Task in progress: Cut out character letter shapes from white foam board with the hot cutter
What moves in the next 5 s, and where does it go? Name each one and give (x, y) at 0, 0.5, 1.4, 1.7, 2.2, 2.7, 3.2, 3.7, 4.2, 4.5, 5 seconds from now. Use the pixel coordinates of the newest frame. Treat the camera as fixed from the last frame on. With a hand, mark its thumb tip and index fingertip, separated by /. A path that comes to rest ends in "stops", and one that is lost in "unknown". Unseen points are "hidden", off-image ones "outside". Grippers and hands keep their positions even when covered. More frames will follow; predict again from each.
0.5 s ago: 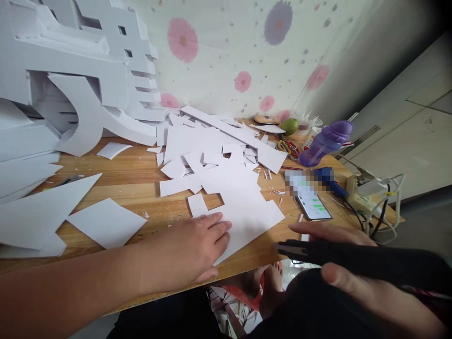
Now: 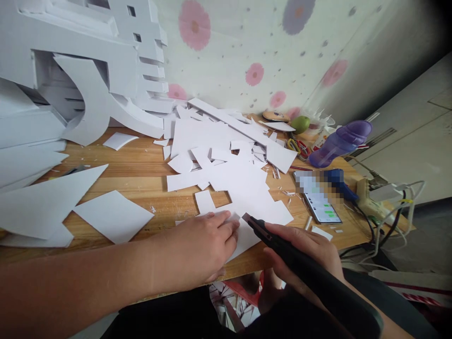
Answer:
black handheld foam cutter: (314, 274) (312, 277) (306, 283) (306, 291) (314, 306) (319, 315) (316, 321) (315, 322) (310, 329) (354, 327) (314, 287)
left hand: (229, 268)/(238, 235) (230, 269)/(237, 236) (222, 263)/(234, 241) (221, 261)/(233, 243) (223, 259)/(234, 240) (225, 262)/(239, 234) (225, 261)/(241, 235) (226, 261)/(239, 236) (226, 260)/(240, 236) (227, 262)/(237, 236) (228, 263)/(242, 238)
right hand: (270, 247)/(266, 229) (269, 251)/(264, 229) (270, 256)/(257, 231) (272, 263)/(258, 236) (280, 275)/(265, 247) (286, 288)/(273, 257) (296, 302)/(278, 267) (299, 304)/(281, 272) (295, 309)/(281, 284) (309, 292)/(300, 263) (273, 259)/(267, 233)

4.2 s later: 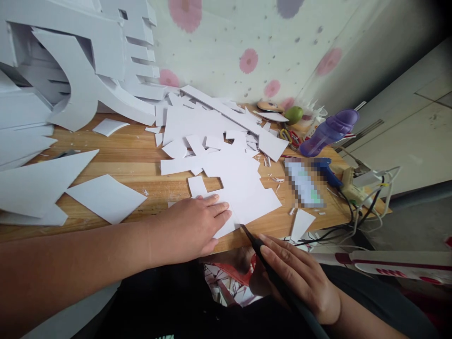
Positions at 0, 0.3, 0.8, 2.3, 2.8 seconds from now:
black handheld foam cutter: (286, 288) (319, 281) (290, 253) (293, 283) (292, 299)
right hand: (276, 275)/(264, 253) (286, 258)/(280, 233) (257, 233)/(253, 210) (278, 269)/(264, 242) (270, 273)/(263, 251)

